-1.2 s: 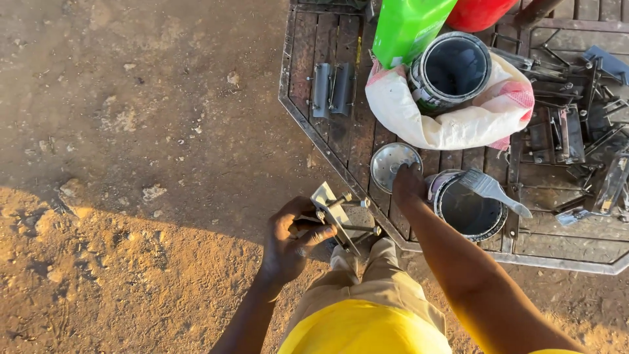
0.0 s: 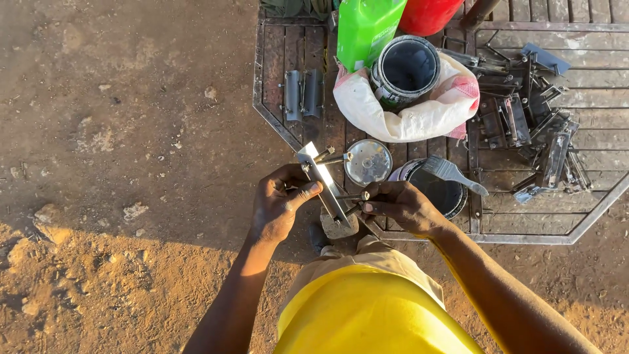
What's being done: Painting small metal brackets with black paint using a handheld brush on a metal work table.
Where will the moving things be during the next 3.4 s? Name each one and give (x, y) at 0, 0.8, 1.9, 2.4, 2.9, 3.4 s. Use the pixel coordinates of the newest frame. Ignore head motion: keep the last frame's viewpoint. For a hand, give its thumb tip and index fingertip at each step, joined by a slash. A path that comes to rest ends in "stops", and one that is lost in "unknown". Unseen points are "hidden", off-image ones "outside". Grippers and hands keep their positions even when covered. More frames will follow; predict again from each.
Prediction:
metal bracket with two long bolts: (325, 184) (357, 187) (379, 185) (397, 171) (373, 139) (265, 79)
left hand: (319, 182)/(312, 173) (349, 179)/(344, 172) (373, 178)/(369, 171) (386, 167)/(383, 164) (379, 134)/(366, 137) (268, 73)/(261, 76)
right hand: (366, 206)/(362, 206) (399, 203)/(402, 209) (413, 195)/(422, 207) (435, 190)/(444, 197) (405, 171)/(408, 170) (352, 127)/(353, 126)

